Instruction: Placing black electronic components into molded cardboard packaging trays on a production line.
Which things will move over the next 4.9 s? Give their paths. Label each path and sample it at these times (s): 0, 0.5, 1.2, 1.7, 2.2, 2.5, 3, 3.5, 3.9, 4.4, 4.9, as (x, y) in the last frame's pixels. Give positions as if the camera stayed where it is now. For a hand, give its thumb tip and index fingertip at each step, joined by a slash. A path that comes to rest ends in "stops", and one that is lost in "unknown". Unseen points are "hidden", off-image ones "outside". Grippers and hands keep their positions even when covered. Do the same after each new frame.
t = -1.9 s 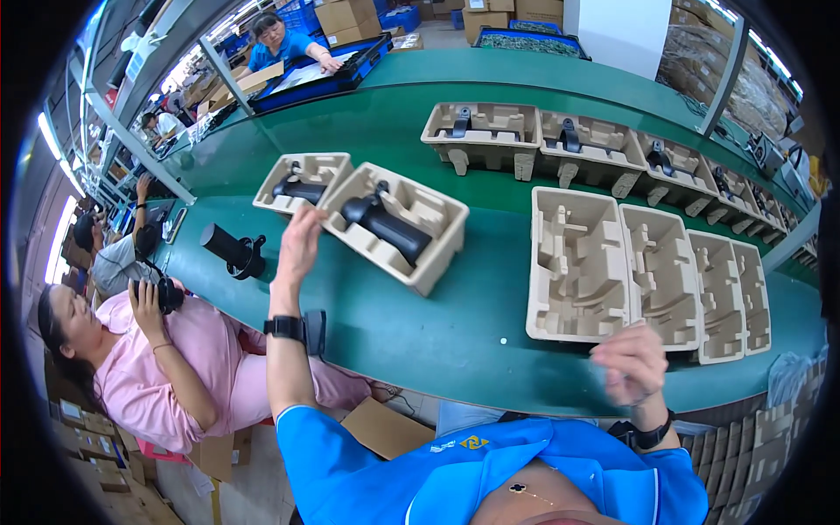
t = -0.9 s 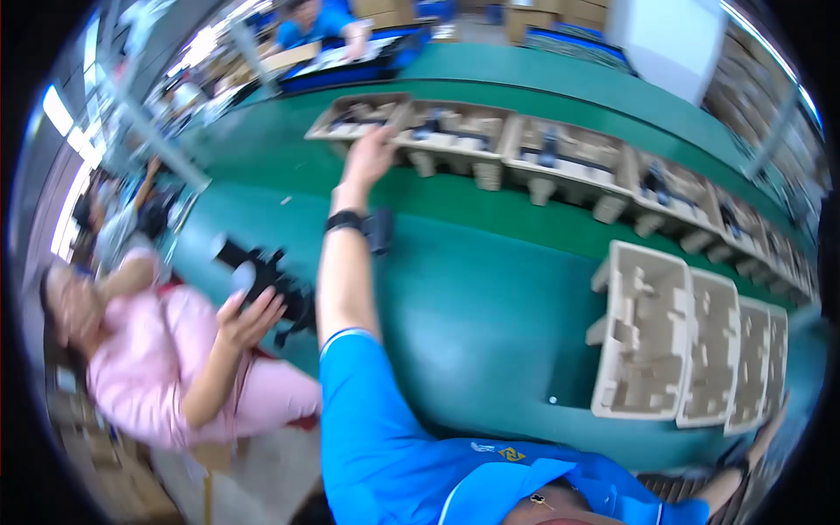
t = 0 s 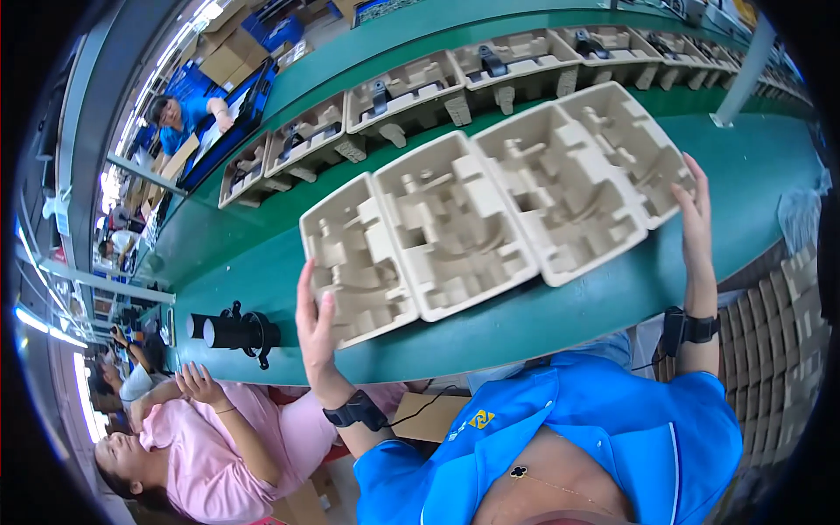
molded cardboard tray: (357, 260) (350, 266) (350, 266) (350, 266) (350, 266) (350, 266) (350, 266) (350, 266) (350, 266) (300, 303) (290, 292)
black cylindrical component with ring mount: (241, 332) (241, 332) (317, 272) (352, 293) (352, 293) (352, 293) (352, 293) (352, 293) (352, 293) (305, 319) (292, 320)
black cylindrical component with ring mount: (205, 327) (205, 327) (205, 327) (205, 327) (222, 262) (362, 212) (447, 222) (445, 242) (432, 255) stops
left hand: (335, 295)/(314, 260) (249, 313)/(211, 343) (284, 241)/(278, 214) (192, 295)/(164, 338) (178, 264)/(177, 248) (278, 144)/(298, 125) (402, 136)/(420, 131) (507, 287)/(480, 231) (442, 272)/(404, 234) (500, 326)/(487, 277) (365, 292)/(318, 269)
right hand: (681, 188)/(686, 158) (720, 205)/(728, 191) (696, 208)/(704, 193) (694, 211)/(702, 197) (693, 205)/(701, 193) (695, 211)/(704, 199) (691, 217)/(698, 204) (687, 208)/(694, 198) stops

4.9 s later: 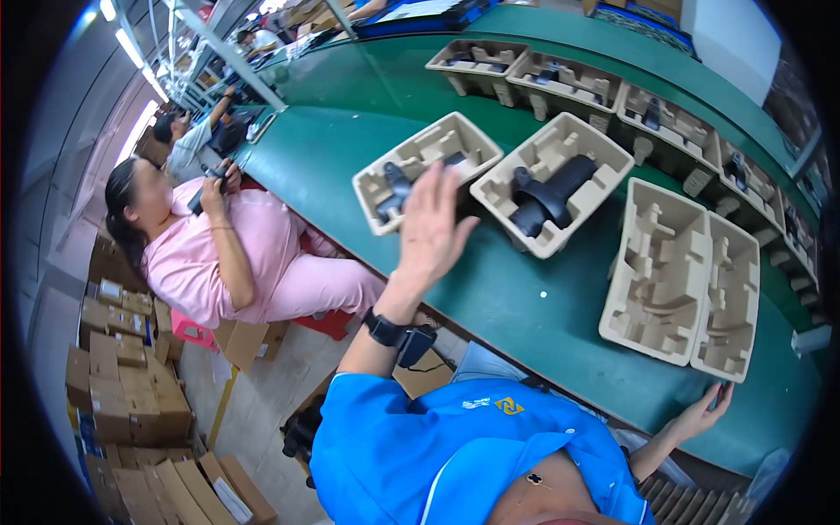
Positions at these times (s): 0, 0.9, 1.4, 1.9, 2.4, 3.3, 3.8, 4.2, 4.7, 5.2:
molded cardboard tray: (420, 168) (380, 175) (379, 179) (376, 175) (382, 162) (350, 69) (371, 61) hidden hidden hidden
molded cardboard tray: (551, 182) (542, 152) (510, 177) (503, 179) (506, 177) (413, 73) (428, 68) hidden hidden hidden
molded cardboard tray: (726, 297) (726, 297) (726, 297) (726, 297) (726, 297) (726, 297) (739, 318) (727, 302) stops
black cylindrical component with ring mount: (404, 188) (377, 184) (372, 186) (373, 183) (379, 171) (344, 71) (363, 59) hidden hidden hidden
black cylindrical component with ring mount: (551, 196) (526, 162) (499, 185) (495, 188) (496, 184) (405, 74) (420, 69) hidden hidden hidden
left hand: (471, 219)/(456, 171) (493, 193)/(502, 172) (460, 215)/(463, 196) (429, 215)/(419, 175) (438, 205)/(435, 189) (367, 83)/(368, 76) (380, 77)/(381, 71) (397, 71)/(398, 61) (545, 65)/outside unknown
right hand: (722, 388)/(732, 384) (723, 391)/(734, 387) (719, 385)/(730, 381) (720, 383)/(730, 376) (718, 383)/(728, 378) (711, 452)/(723, 454) (703, 447)/(716, 446) (722, 387)/(731, 385) unknown

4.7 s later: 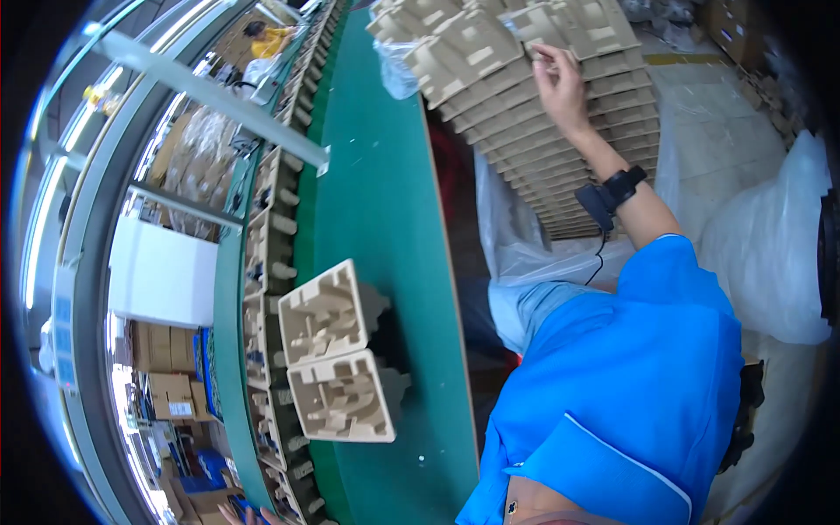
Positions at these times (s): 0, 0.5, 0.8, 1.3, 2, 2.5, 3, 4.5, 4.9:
molded cardboard tray: (341, 398) (341, 398) (341, 398) (341, 398) (341, 398) (341, 398) (341, 398) (341, 398) (325, 421)
molded cardboard tray: hidden hidden hidden (616, 239) (602, 256) (544, 221) (406, 181) (327, 224) (323, 219)
molded cardboard tray: hidden hidden hidden (629, 240) (616, 253) (563, 218) (468, 136) (340, 207) (337, 203)
molded cardboard tray: hidden hidden hidden hidden (626, 247) (576, 207) (487, 104) (353, 189) (349, 186)
molded cardboard tray: hidden hidden hidden hidden (649, 239) (606, 198) (536, 76) (370, 171) (363, 159)
left hand: (269, 510)/(228, 512) (426, 48)/(400, 19) (445, 22)/(425, 10) (447, 31)/(411, 33) (488, 175)/(472, 165) (511, 208)/(520, 212) (406, 192)/(391, 175) (427, 522)/(413, 523) (408, 374)/(356, 355)
right hand: (531, 69)/(528, 56) (602, 222)/(599, 225) (622, 241)/(627, 242) (641, 239)/(641, 227) (638, 252)/(640, 241) (633, 203)/(624, 192) (572, 77)/(554, 61) (521, 331)/(494, 320) (354, 150)/(348, 132)

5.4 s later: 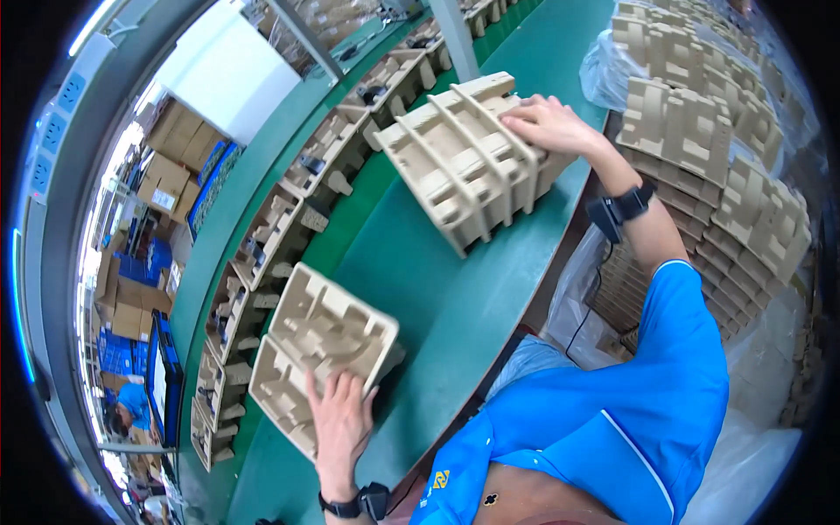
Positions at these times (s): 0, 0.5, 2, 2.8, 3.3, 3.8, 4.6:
molded cardboard tray: (282, 394) (285, 454) stops
molded cardboard tray: (333, 328) (310, 406) stops
molded cardboard tray: (420, 177) (393, 205) (379, 270) (306, 299) (342, 315) (347, 318) (346, 342)
molded cardboard tray: (450, 164) (423, 189) (406, 239) (427, 191) (401, 235) (401, 235) (405, 227)
molded cardboard tray: (483, 151) (451, 174) (459, 143) stops
molded cardboard tray: (522, 138) (490, 158) (495, 108) stops
left hand: (374, 393)/(363, 385) (376, 269)/(329, 252) (374, 277)/(339, 263) (312, 332)/(272, 317) (407, 338)/(379, 297) (403, 359)/(402, 314) (406, 379)/(408, 338)
right hand: (512, 126)/(516, 116) (510, 127)/(498, 135) (553, 55)/(542, 44) (465, 153)/(456, 140) (454, 179)/(439, 166) (446, 227)/(427, 188) (458, 211)/(439, 192)

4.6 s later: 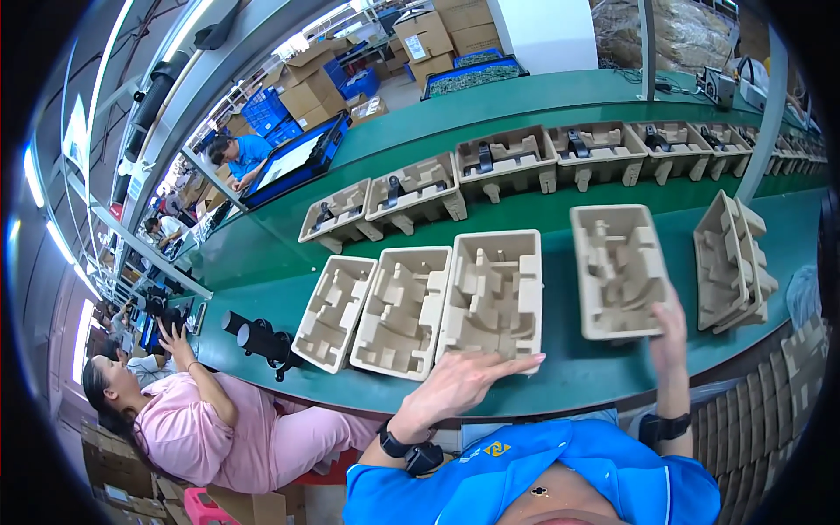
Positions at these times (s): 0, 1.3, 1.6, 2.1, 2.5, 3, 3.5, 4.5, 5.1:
molded cardboard tray: (402, 311) (402, 311) (402, 311) (402, 311) (402, 311) (416, 294) (432, 290) stops
molded cardboard tray: (492, 299) (483, 281) stops
molded cardboard tray: (619, 272) (574, 265) stops
molded cardboard tray: (721, 262) (667, 174) (667, 207) (660, 254) stops
molded cardboard tray: (753, 265) (791, 248) (761, 260) (709, 231) (744, 237) (712, 260) (636, 292) stops
left hand: (497, 373)/(540, 351) (684, 195)/(668, 179) (701, 241)/(665, 187) (672, 325)/(697, 275) (618, 289)/(620, 233) (381, 317)/(355, 308) (355, 373)/(338, 356) (352, 371)/(343, 361) (349, 369)/(347, 365)
right hand: (658, 304)/(656, 273) (781, 246)/(786, 238) (776, 221)/(755, 208) (721, 274)/(730, 234) (770, 260)/(769, 256) (749, 267)/(758, 238) (434, 415)/(420, 403) (422, 404)/(410, 404) (423, 403)/(415, 404)

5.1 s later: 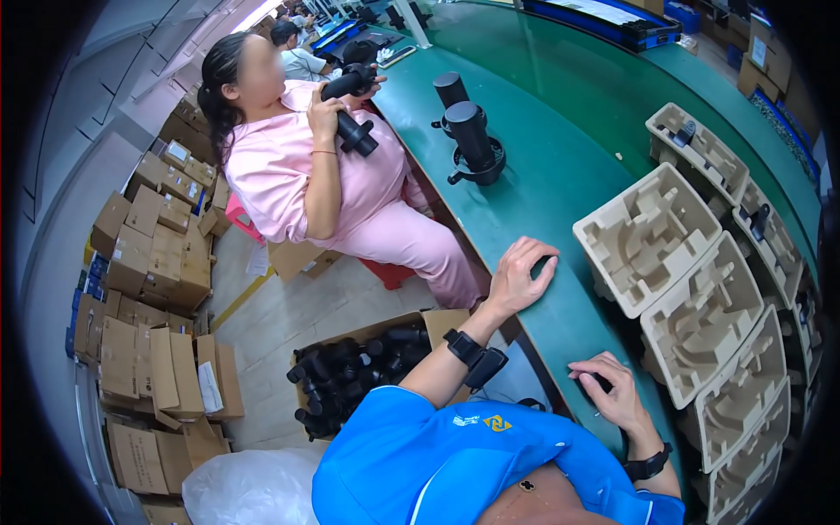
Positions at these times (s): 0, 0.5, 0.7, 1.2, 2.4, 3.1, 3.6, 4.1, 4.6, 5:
black cylindrical component with ring mount: (474, 142) (474, 142) (474, 142) (471, 133) (655, 240) (651, 247) stops
black cylindrical component with ring mount: hidden hidden hidden hidden (498, 141) (498, 141) (498, 141) (498, 141) (527, 113) (724, 272)
left hand: (554, 259)/(555, 253) (552, 257)/(552, 254) (543, 251)/(539, 231) (496, 136)/(438, 111) (653, 249)/(646, 194) unknown

